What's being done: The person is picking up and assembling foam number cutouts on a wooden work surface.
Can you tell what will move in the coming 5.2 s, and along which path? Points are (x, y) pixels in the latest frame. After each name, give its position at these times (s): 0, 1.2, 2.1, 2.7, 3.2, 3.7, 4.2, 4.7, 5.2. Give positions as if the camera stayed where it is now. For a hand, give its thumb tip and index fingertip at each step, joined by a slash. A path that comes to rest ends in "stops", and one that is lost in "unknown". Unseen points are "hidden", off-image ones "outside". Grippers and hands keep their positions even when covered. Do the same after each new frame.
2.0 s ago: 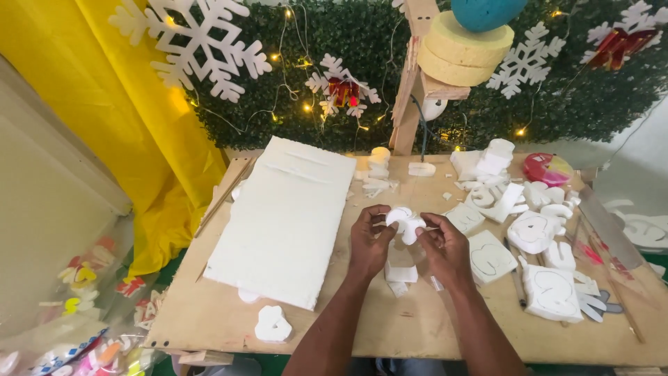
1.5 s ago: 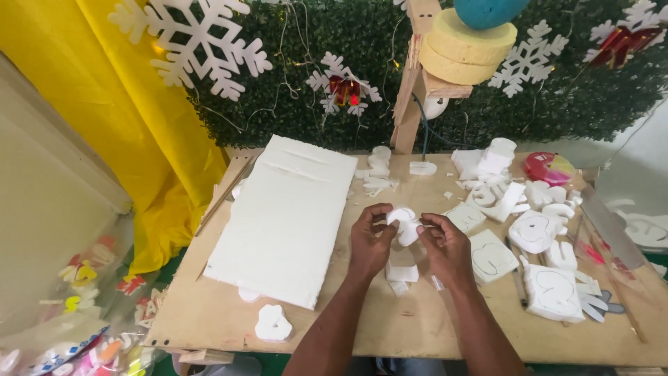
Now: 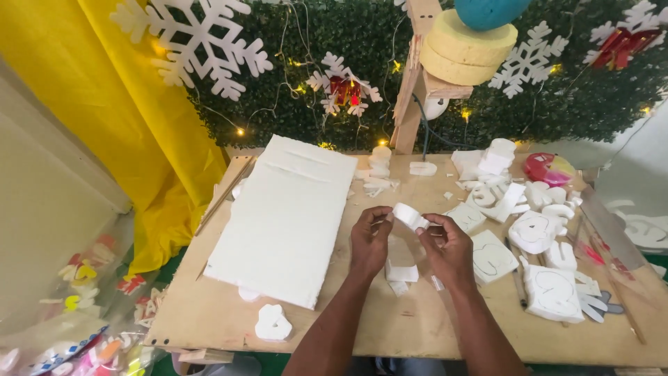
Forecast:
left hand: (390, 218)/(390, 212) (392, 215)/(386, 227) (396, 232)/(395, 219) (393, 229)/(394, 217) (394, 225)/(394, 214) (392, 221)/(393, 210) stops

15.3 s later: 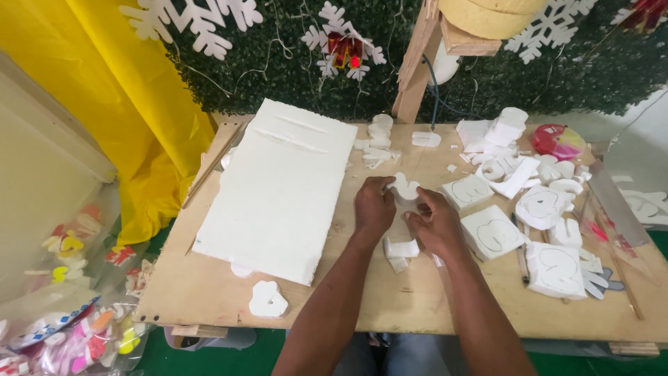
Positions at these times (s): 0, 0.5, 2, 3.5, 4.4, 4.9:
white foam number 2 cutout: (404, 188) (406, 187) (414, 193) (417, 205) (414, 209) (417, 204)
left hand: (386, 192)/(392, 180) (389, 189)/(394, 178) (405, 202)/(396, 188) (405, 201)/(407, 200) (398, 199)/(401, 203) (374, 183)/(378, 183)
right hand: (409, 214)/(420, 191) (409, 214)/(421, 192) (425, 206)/(432, 186) (428, 204)/(425, 187) (430, 206)/(425, 189) (435, 203)/(433, 186)

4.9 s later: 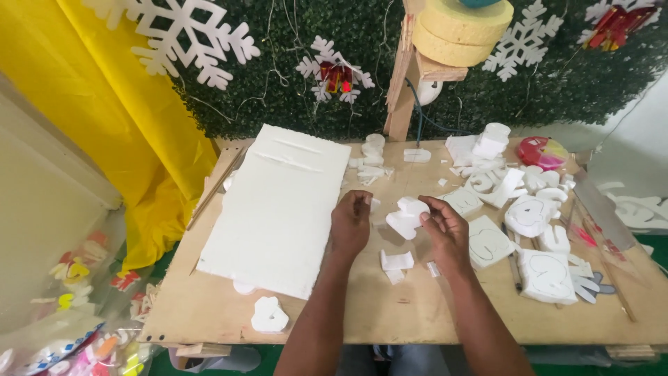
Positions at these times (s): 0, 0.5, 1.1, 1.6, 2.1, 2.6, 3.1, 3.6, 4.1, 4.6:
white foam number 2 cutout: (407, 217) (405, 213) (405, 207) (405, 206) (406, 206) (406, 206) (407, 204) (403, 200) (403, 201) (408, 205)
left hand: (366, 200)/(369, 199) (382, 199)/(391, 199) (403, 214)/(394, 212) (386, 201)/(385, 194) (394, 206)/(392, 195) (393, 209)/(390, 198) (396, 210)/(393, 197) (390, 207)/(387, 196) (388, 203)/(384, 191) (400, 215)/(397, 194)
right hand: (423, 216)/(421, 199) (415, 218)/(423, 200) (416, 216)/(421, 199) (416, 218)/(418, 198) (417, 216)/(419, 197) (415, 217)/(418, 197) (418, 215)/(421, 197) (421, 216)/(421, 197) (412, 224)/(418, 202) (424, 215)/(423, 197)

